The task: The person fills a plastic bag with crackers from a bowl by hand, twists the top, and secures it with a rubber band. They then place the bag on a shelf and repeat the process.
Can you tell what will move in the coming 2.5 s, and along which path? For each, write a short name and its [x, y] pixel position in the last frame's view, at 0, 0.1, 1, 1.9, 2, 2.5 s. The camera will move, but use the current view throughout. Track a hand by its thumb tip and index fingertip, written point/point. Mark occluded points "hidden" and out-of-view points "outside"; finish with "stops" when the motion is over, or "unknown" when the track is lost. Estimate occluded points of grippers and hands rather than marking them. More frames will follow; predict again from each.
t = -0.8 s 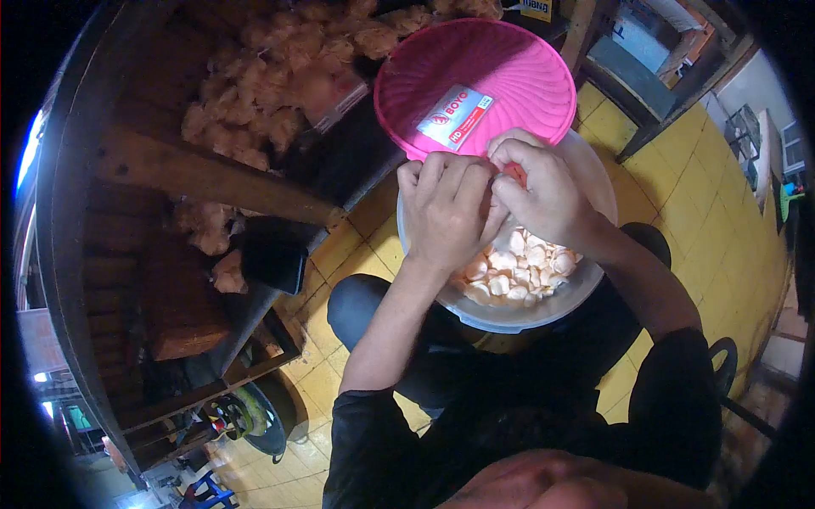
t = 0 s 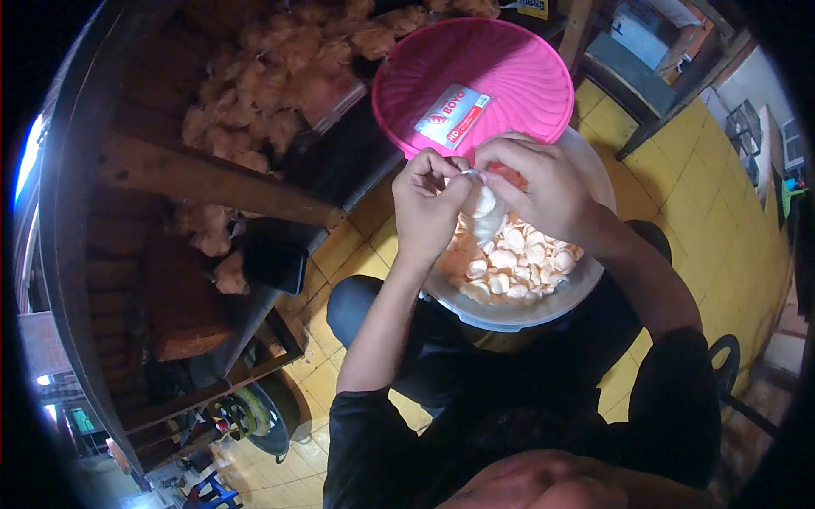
small clear plastic bag of crackers: [484, 211] [484, 214] [483, 213] [490, 220] [488, 218] [502, 221]
left hand: [468, 174]/[460, 172] [462, 169]/[456, 163] [476, 177]/[476, 168] [473, 181]/[473, 165] [478, 184]/[481, 166] [500, 187]/[506, 167]
right hand: [490, 179]/[479, 162] [490, 182]/[475, 165] [497, 178]/[500, 168] [498, 186]/[502, 176] [499, 184]/[503, 176] [510, 171]/[511, 173]

